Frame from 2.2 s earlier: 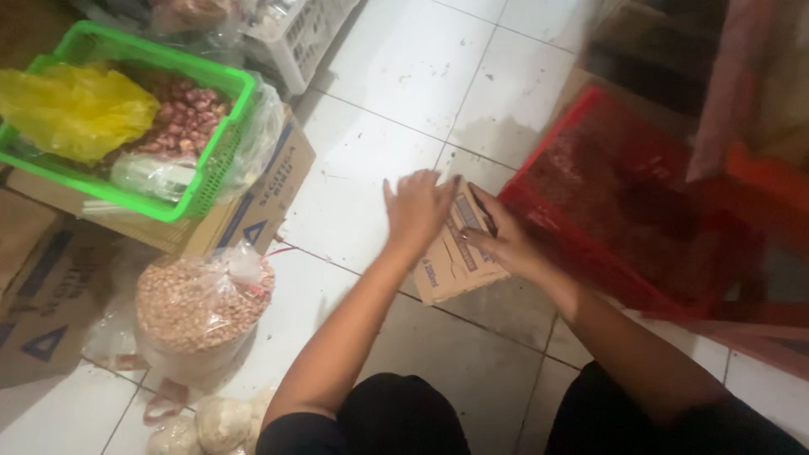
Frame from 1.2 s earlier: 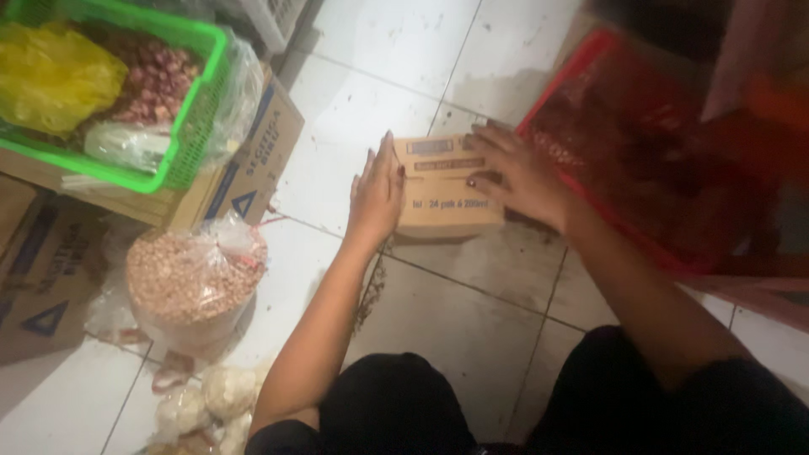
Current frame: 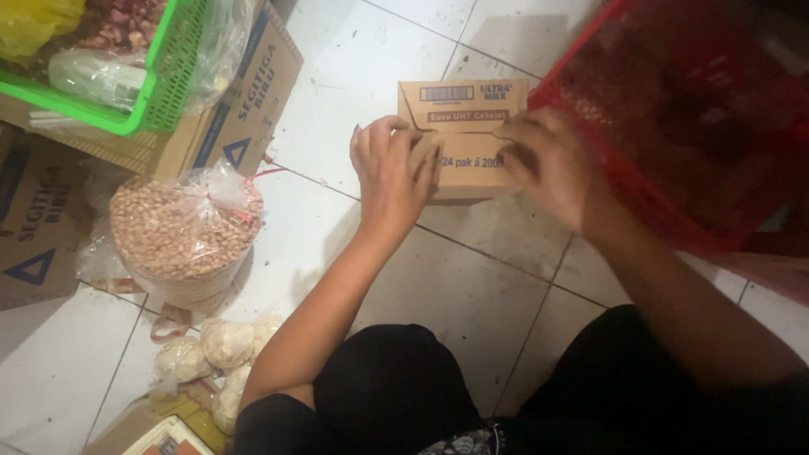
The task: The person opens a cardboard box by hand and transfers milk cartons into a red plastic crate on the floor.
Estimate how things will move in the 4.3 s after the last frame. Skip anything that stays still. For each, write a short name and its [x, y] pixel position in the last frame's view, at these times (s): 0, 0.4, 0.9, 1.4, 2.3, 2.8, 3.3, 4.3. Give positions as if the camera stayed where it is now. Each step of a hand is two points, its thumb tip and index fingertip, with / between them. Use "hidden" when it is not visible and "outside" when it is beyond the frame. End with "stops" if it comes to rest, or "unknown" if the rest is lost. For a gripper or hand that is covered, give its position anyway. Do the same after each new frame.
cardboard milk box: [464, 139] [456, 144] [460, 148] [452, 152] stops
left hand: [435, 155]/[418, 139] [417, 152]/[412, 141] [408, 150]/[404, 109] [436, 172]/[420, 128] [399, 150]/[406, 119] [400, 145]/[410, 119] [400, 146]/[411, 120] [407, 150]/[405, 120]
right hand: [507, 159]/[504, 134] [489, 173]/[499, 142] [491, 148]/[502, 127] [479, 141]/[489, 134] [478, 146]/[485, 130] [472, 150]/[482, 148] [445, 188]/[459, 174] [466, 230]/[458, 168]

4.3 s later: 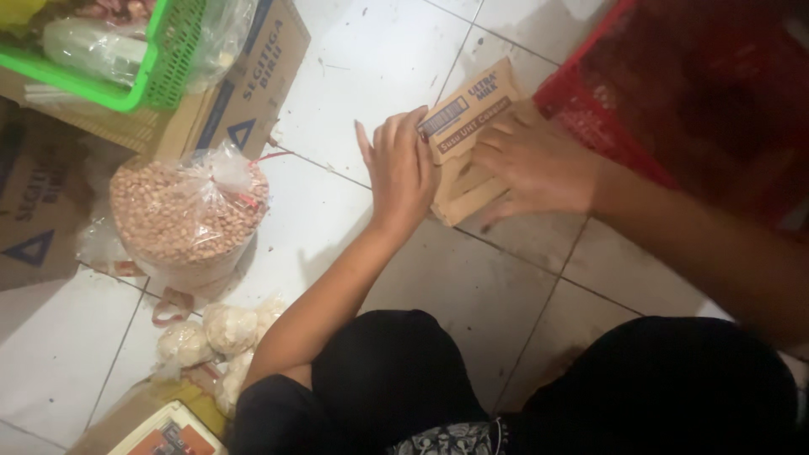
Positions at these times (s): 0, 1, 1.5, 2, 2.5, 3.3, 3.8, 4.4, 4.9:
cardboard milk box: [478, 143] [477, 147] [487, 163] [480, 168] [470, 158] [465, 164] [464, 160] [450, 149] [460, 131]
left hand: [425, 138]/[424, 107] [452, 123]/[450, 96] [483, 161]/[450, 92] [471, 151]/[460, 93] [461, 136]/[453, 83] [478, 127]/[464, 84] [479, 106]/[467, 105] [426, 94]/[421, 89] [466, 160]/[462, 124]
right hand: [486, 221]/[479, 156] [502, 203]/[485, 179] [492, 229]/[497, 218] [499, 250]/[493, 215] [472, 208]/[528, 123] [472, 223]/[487, 161] [472, 220]/[483, 166] [484, 208]/[486, 161] [495, 162]/[514, 115]

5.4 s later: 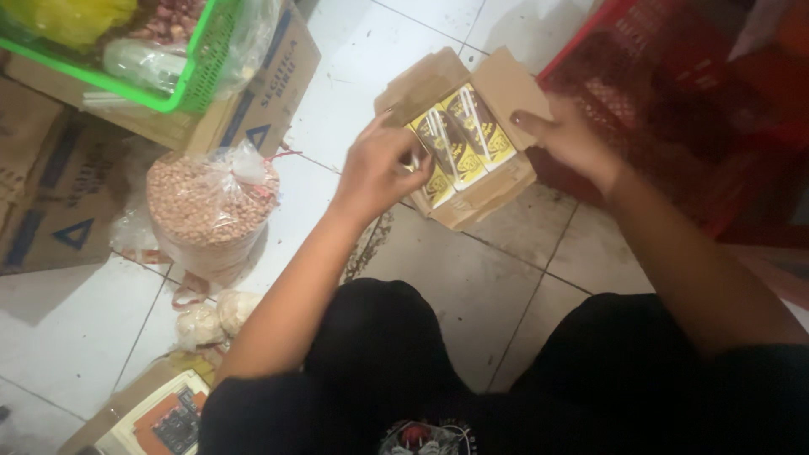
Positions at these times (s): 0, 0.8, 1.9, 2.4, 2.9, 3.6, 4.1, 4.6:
cardboard milk box: [460, 142] [460, 151] [419, 197] [383, 208] [389, 209] [349, 212] [308, 224] [297, 228]
red plastic crate: [670, 107] [670, 107] [670, 107] [670, 107] [670, 107] [495, 100] [491, 99] [464, 114]
pair of yellow-brown milk cartons: [442, 152] [442, 152] [411, 185] [377, 189] [378, 186] [339, 201] [273, 226] [254, 226]
single yellow-brown milk carton: [480, 126] [480, 126] [449, 176] [411, 179] [420, 185] [370, 187] [304, 212] [290, 215]
left hand: [426, 158]/[411, 157] [443, 214]/[395, 115] [379, 145]/[371, 158] [334, 162]/[330, 168] [354, 149]/[345, 158] [297, 166]/[295, 172] [236, 188]/[238, 190] [234, 191]/[233, 200]
right hand: [517, 119]/[512, 106] [490, 189]/[513, 115] [453, 175]/[457, 142] [418, 184]/[421, 157] [515, 133]/[549, 107] [533, 182]/[521, 180] [529, 207]/[509, 162] [501, 186]/[516, 196]

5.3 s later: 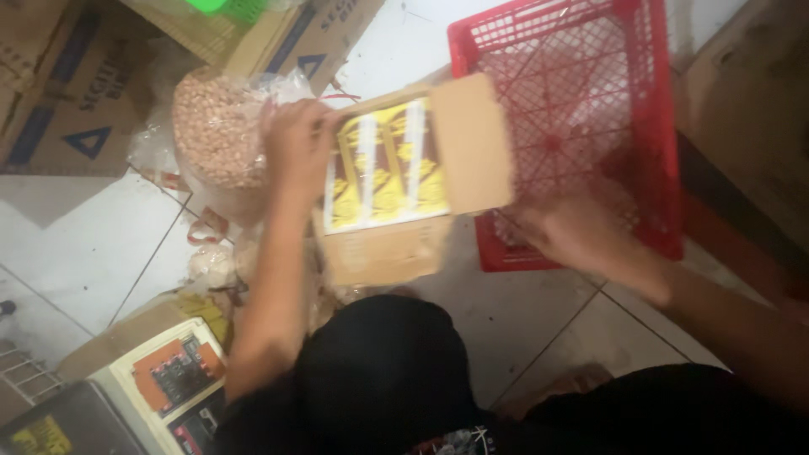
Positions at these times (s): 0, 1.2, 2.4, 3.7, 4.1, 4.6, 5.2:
cardboard milk box: [392, 177] [450, 164] [448, 154] [401, 111] [401, 123] [398, 118] [417, 130]
red plastic crate: [569, 133] [602, 123] stops
pair of yellow-brown milk cartons: [363, 171] [381, 129] [392, 146] [344, 105] [345, 107] [341, 97] [407, 85]
single yellow-brown milk carton: [417, 158] hidden [467, 112] [427, 141] [422, 164] [417, 154] [440, 165]
left hand: [336, 113]/[331, 119] [394, 104]/[394, 101] [367, 121]/[376, 114] [353, 127]/[333, 79] [351, 117]/[291, 80] [344, 116]/[303, 86] [358, 97]/[351, 79]
right hand: [523, 235]/[519, 216] [447, 177]/[458, 109] [464, 73]/[463, 53] [434, 57]/[437, 23] [461, 84]/[462, 55] [436, 78]/[454, 11] [443, 55]/[434, 37]

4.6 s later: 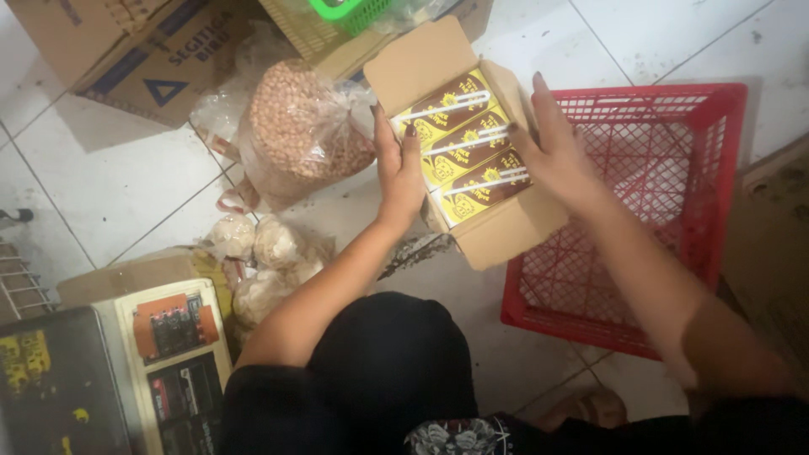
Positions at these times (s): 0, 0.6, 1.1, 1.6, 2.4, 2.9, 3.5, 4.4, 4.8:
cardboard milk box: [460, 149] [473, 165] [483, 165] [489, 167] [477, 171] [476, 176] [462, 177] [451, 172] [456, 168]
pair of yellow-brown milk cartons: [453, 128] [503, 135] [491, 147] [489, 142] [537, 154] stops
single yellow-brown milk carton: [480, 190] [487, 205] [492, 209] [497, 207] [478, 211] stops
left hand: [412, 132]/[384, 94] [428, 119]/[424, 100] [426, 130]/[425, 123] [428, 132]/[426, 105] [515, 110]/[509, 61] [524, 123]/[522, 70] [526, 127]/[525, 68] [541, 132]/[544, 76] [536, 119]/[533, 58]
right hand: [507, 125]/[539, 73] [524, 110]/[518, 91] [522, 100]/[519, 99] [540, 94]/[535, 96] [539, 122]/[542, 130] [554, 144]/[550, 151] [555, 178]/[548, 188] [543, 210]/[538, 228] [508, 310]/[518, 332]

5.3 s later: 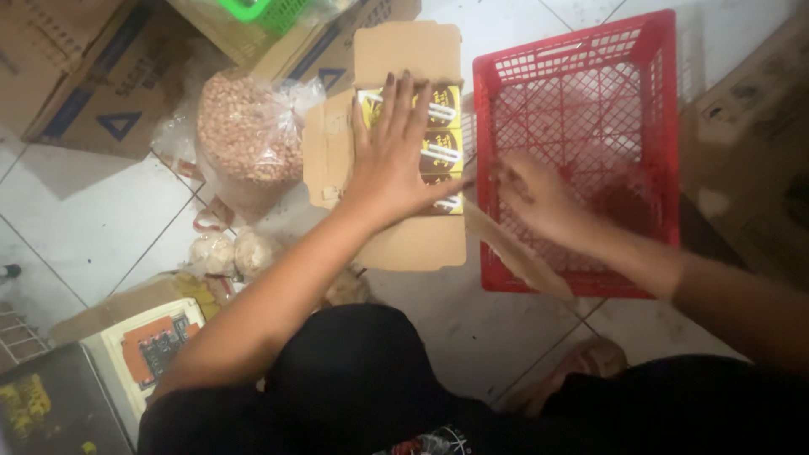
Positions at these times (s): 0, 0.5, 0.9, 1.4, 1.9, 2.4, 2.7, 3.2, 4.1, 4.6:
cardboard milk box: [404, 152] [412, 152] [420, 152] [428, 149] [413, 142] [409, 142] [413, 144] [417, 148] stops
pair of yellow-brown milk cartons: [430, 130] [399, 132] [416, 123] [455, 113] [438, 112] [431, 115] [521, 107] [532, 123] [516, 107] [516, 107]
single yellow-brown milk carton: [440, 198] [440, 198] [440, 198] [440, 198] [440, 198] [440, 198] [440, 198] [440, 198] [412, 198] [443, 186]
left hand: [465, 187]/[422, 86] [382, 116]/[356, 76] [400, 128]/[374, 78] [411, 143]/[414, 88] [418, 147]/[409, 89] [428, 145]/[412, 86] [425, 149]/[409, 86] [422, 152]/[413, 93] [377, 124]/[353, 78] [379, 123]/[353, 80]
right hand: [501, 186]/[496, 175] [430, 161]/[442, 119] [440, 147]/[463, 114] [425, 150]/[450, 111] [439, 113]/[444, 97] [439, 101]/[454, 92] [550, 91]/[548, 81] [541, 115]/[558, 102] [421, 215]/[426, 176] [450, 196]/[459, 172]

